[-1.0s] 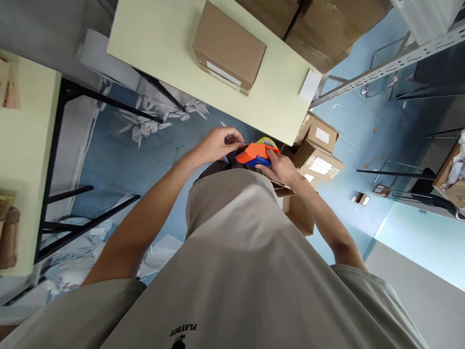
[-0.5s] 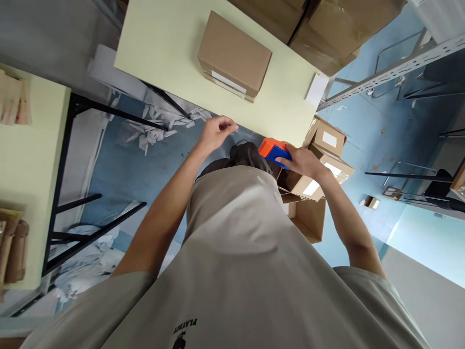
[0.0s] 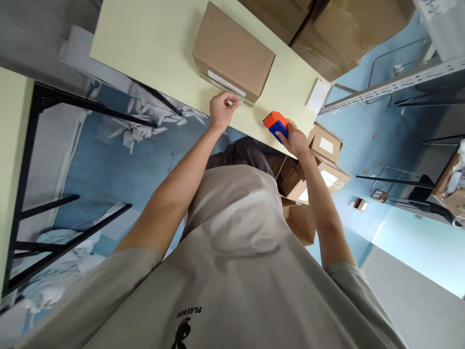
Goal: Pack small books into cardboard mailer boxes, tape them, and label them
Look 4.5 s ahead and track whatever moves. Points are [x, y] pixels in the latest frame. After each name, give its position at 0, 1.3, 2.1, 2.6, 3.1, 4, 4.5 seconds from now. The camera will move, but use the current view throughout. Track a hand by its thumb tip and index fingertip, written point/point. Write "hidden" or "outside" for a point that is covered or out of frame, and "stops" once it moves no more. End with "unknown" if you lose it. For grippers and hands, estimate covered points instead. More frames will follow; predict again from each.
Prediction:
small brown mailer box: [233, 54] [233, 37] [232, 37] [236, 32] [213, 36] [217, 47] [220, 36]
orange and blue tape dispenser: [278, 126] [263, 120] [286, 124] [269, 80] [218, 90] [255, 101] [244, 111]
left hand: [244, 99]/[238, 101] [239, 76]/[231, 88] [235, 71]/[226, 78] [235, 66]/[221, 63] [237, 53]/[212, 10] [233, 86]/[233, 44] [229, 92]/[239, 86]
right hand: [275, 130]/[285, 127] [257, 123]/[260, 125] [278, 123]/[281, 128] [269, 84]/[267, 84] [219, 94]/[210, 97] [254, 107]/[254, 104] [249, 117]/[243, 115]

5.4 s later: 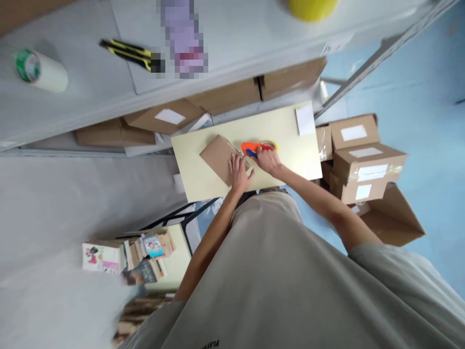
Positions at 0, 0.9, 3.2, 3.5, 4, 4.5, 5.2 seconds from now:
small brown mailer box: [225, 160] [213, 164] [248, 161] [248, 161] [254, 147] stops
orange and blue tape dispenser: [258, 149] outside [258, 26] stops
left hand: [253, 171]/[248, 156] [255, 54]/outside [238, 163]/[236, 168] [238, 166]/[236, 169] [243, 168]/[239, 163] [235, 165]/[228, 150] [266, 151]/[262, 139]
right hand: [252, 155]/[260, 152] outside/[244, 8] [269, 157]/[272, 162] [270, 160]/[277, 170] [275, 162]/[275, 151] [293, 117]/[296, 112] [299, 110]/[295, 113]

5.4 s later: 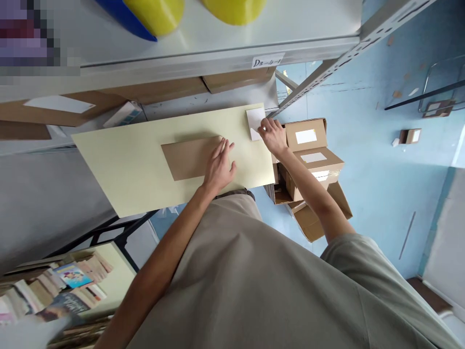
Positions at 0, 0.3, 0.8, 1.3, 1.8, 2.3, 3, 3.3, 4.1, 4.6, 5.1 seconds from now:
white adhesive label: [256, 124] [267, 145] [264, 145] [259, 188] [219, 190] [183, 204] [118, 212] [104, 224] [92, 218] [82, 219] [104, 208]
left hand: [235, 162]/[233, 139] [255, 157]/[255, 133] [251, 158]/[249, 137] [257, 160]/[262, 154] [196, 187]/[205, 185] [162, 203]/[169, 199] [115, 214]/[126, 212] [109, 215]/[118, 213] [103, 211]/[109, 212] [21, 192]/[26, 191] [71, 204]/[84, 191]
right hand: [261, 128]/[256, 131] [271, 154]/[268, 157] [270, 157]/[267, 160] [261, 189]/[264, 186] [230, 179]/[245, 174] [191, 189]/[214, 186] [119, 200]/[141, 195] [99, 218]/[120, 212] [80, 217]/[110, 212] [87, 219]/[116, 216] [114, 213]/[137, 211]

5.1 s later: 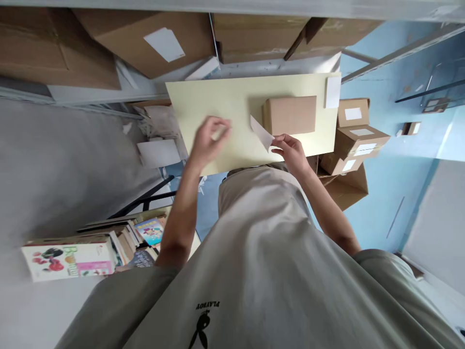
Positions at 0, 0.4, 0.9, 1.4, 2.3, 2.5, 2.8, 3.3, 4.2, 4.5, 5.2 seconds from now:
white adhesive label: [262, 134] [289, 130] [306, 127] [310, 128] [302, 129] [298, 119] [293, 117] [286, 117] stops
left hand: [227, 130]/[218, 125] [291, 147]/[280, 131] [303, 130]/[285, 133] [311, 128]/[296, 130] [290, 126]/[277, 131] [287, 116]/[276, 122] [281, 113]/[273, 118] unknown
right hand: [271, 138]/[275, 144] [297, 130]/[292, 137] [324, 120]/[317, 124] [326, 120]/[318, 127] [323, 123]/[317, 130] [315, 112]/[311, 121] [308, 110]/[305, 118] [300, 110]/[298, 118] [298, 119]/[300, 117] [298, 114]/[302, 116] [297, 108]/[298, 117]

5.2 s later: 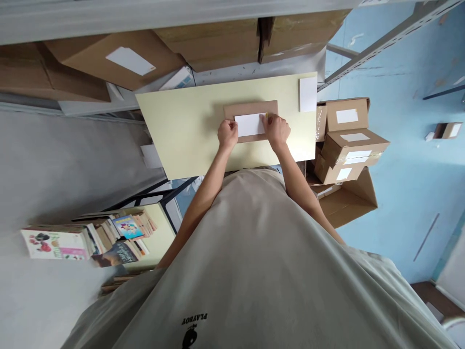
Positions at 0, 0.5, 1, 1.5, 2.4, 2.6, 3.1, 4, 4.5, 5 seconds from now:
small brown mailer box: [251, 120] [251, 120] [251, 120] [251, 120] [251, 121] [251, 122] [260, 129] [291, 163] [321, 187] [318, 173]
white adhesive label: [250, 124] [250, 124] [252, 123] [252, 121] [249, 125] [251, 125] [260, 114] [301, 153] hidden hidden
left hand: [234, 123]/[235, 125] [236, 122]/[236, 124] [237, 121]/[237, 123] [235, 122]/[237, 123] [240, 135]/[232, 124] [231, 137]/[226, 129] [240, 141]/[236, 139] [283, 168]/[278, 161] [321, 193]/[326, 183] [323, 173]/[326, 164]
right hand: [261, 115]/[265, 123] [255, 119]/[260, 125] [243, 124]/[252, 132] [239, 126]/[246, 133] [241, 121]/[246, 128] [270, 123]/[270, 132] [285, 131]/[283, 132] [314, 176]/[305, 174] [332, 207]/[325, 204] [322, 187]/[320, 192]

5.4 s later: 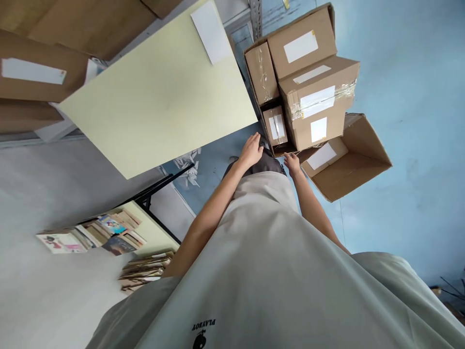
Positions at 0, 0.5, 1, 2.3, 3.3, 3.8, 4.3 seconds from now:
flat cardboard box blanks: hidden hidden [151, 295] [151, 295] [151, 295] [157, 293] [155, 317]
left hand: [262, 147]/[263, 134] [235, 147]/[239, 139] [111, 219]/[108, 211] [114, 284]/[120, 282] [157, 285]/[161, 286] [168, 296]/[175, 298] [172, 317]/[180, 313]
right hand: [281, 151]/[285, 153] [259, 142]/[264, 144] [120, 197]/[135, 182] [69, 270]/[88, 253] [124, 291]/[127, 285] [148, 301]/[150, 293] [149, 316]/[145, 316]

